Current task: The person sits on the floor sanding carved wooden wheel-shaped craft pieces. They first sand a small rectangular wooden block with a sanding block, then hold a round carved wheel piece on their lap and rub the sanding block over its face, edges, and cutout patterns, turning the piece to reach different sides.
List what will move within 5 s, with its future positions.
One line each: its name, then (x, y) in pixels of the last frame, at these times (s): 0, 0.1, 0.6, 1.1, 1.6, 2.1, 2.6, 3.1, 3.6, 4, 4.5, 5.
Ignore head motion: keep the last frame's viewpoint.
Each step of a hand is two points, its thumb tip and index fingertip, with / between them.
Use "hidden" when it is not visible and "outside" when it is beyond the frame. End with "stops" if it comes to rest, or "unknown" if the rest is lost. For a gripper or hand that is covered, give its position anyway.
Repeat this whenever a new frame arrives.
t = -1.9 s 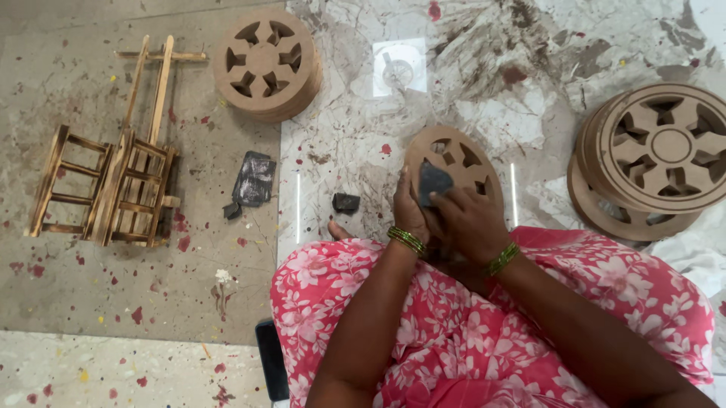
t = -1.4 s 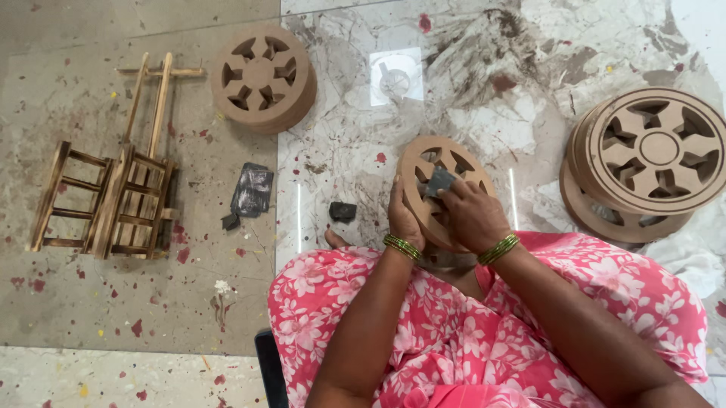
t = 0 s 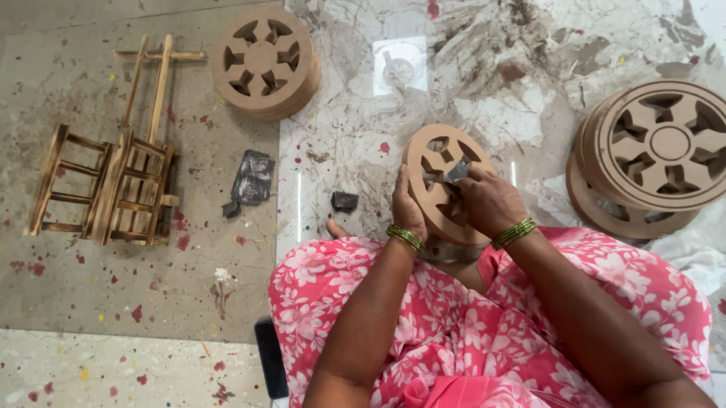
carved wooden wheel: (453, 184) (453, 184) (455, 182) (443, 161) (461, 172) (463, 189) (448, 181) (447, 180) (449, 180) stops
dark square sanding pad: (457, 173) (445, 184) (501, 147) (474, 151) (432, 178) (473, 161) (441, 172) (442, 172) (440, 179) (446, 171) (437, 184) (428, 194)
left hand: (399, 167)/(420, 164) (401, 167)/(423, 164) (417, 166)/(424, 169) (387, 165)/(404, 156) (397, 171)/(418, 165) (415, 166)/(438, 160) (392, 169)/(416, 156) (392, 167)/(417, 156) (393, 167)/(419, 155) (393, 165)/(417, 154) (394, 170)/(417, 159) (395, 164)/(421, 156)
right hand: (444, 203)/(458, 195) (435, 211)/(446, 208) (513, 148)/(514, 138) (492, 155)/(492, 146) (439, 196)/(438, 189) (480, 161)/(484, 159) (447, 192)/(445, 185) (447, 189)/(447, 188) (446, 197)/(447, 196) (450, 189)/(452, 190) (447, 203)/(446, 199) (443, 214)/(441, 210)

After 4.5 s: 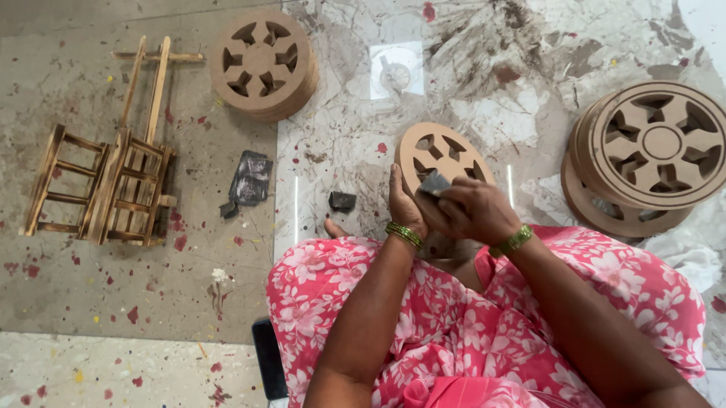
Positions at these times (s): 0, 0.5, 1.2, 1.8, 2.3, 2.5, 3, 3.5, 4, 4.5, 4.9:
carved wooden wheel: (447, 179) (448, 176) (430, 161) (453, 179) (455, 184) (455, 188) (450, 182) stops
dark square sanding pad: (434, 185) (425, 194) (485, 155) (444, 167) (437, 169) (432, 177) (418, 195) (418, 195) (433, 185) (441, 180) (439, 181)
left hand: (391, 171)/(414, 161) (392, 165)/(418, 157) (390, 163)/(404, 168) (398, 169)/(422, 171) (395, 170)/(421, 162) (403, 167)/(426, 160) (397, 160)/(429, 160) (396, 161)/(428, 165) (393, 166)/(413, 158) stops
right hand: (444, 203)/(443, 199) (441, 214)/(438, 210) (492, 155)/(495, 153) (443, 188)/(439, 174) (449, 183)/(446, 177) (442, 194)/(441, 189) (429, 217)/(422, 196) (428, 217)/(421, 193) (432, 214)/(434, 190) (441, 203)/(438, 182) (435, 209)/(434, 185)

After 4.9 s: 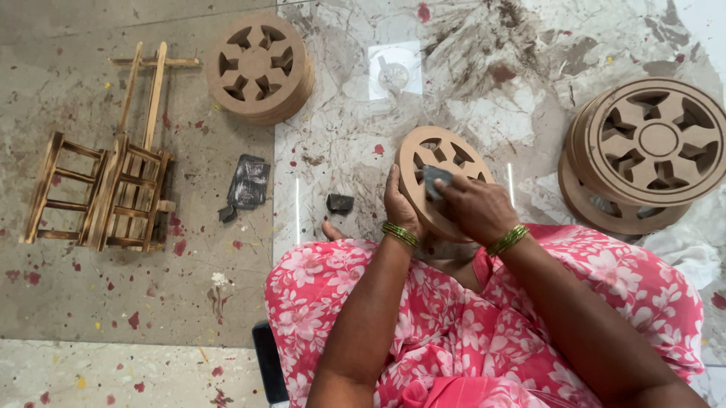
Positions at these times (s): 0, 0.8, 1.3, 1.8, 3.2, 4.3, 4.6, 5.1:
carved wooden wheel: (447, 184) (439, 168) (447, 184) (460, 196) (449, 186) (449, 183) (448, 184) (454, 187)
dark square sanding pad: (437, 181) (496, 133) (444, 168) (423, 188) (438, 182) (461, 162) (463, 161) (472, 151)
left hand: (390, 168)/(411, 161) (400, 167)/(410, 158) (391, 159)/(417, 160) (402, 158)/(430, 164) (393, 165)/(402, 168) (397, 160)/(401, 164) (428, 181)/(398, 164) (406, 162)/(413, 164)
right hand: (434, 209)/(433, 185) (497, 149)/(493, 152) (453, 186)/(450, 178) (429, 210)/(424, 197) (437, 207)/(434, 190) (465, 175)/(461, 165) (471, 168)/(471, 165) (475, 158)/(472, 155)

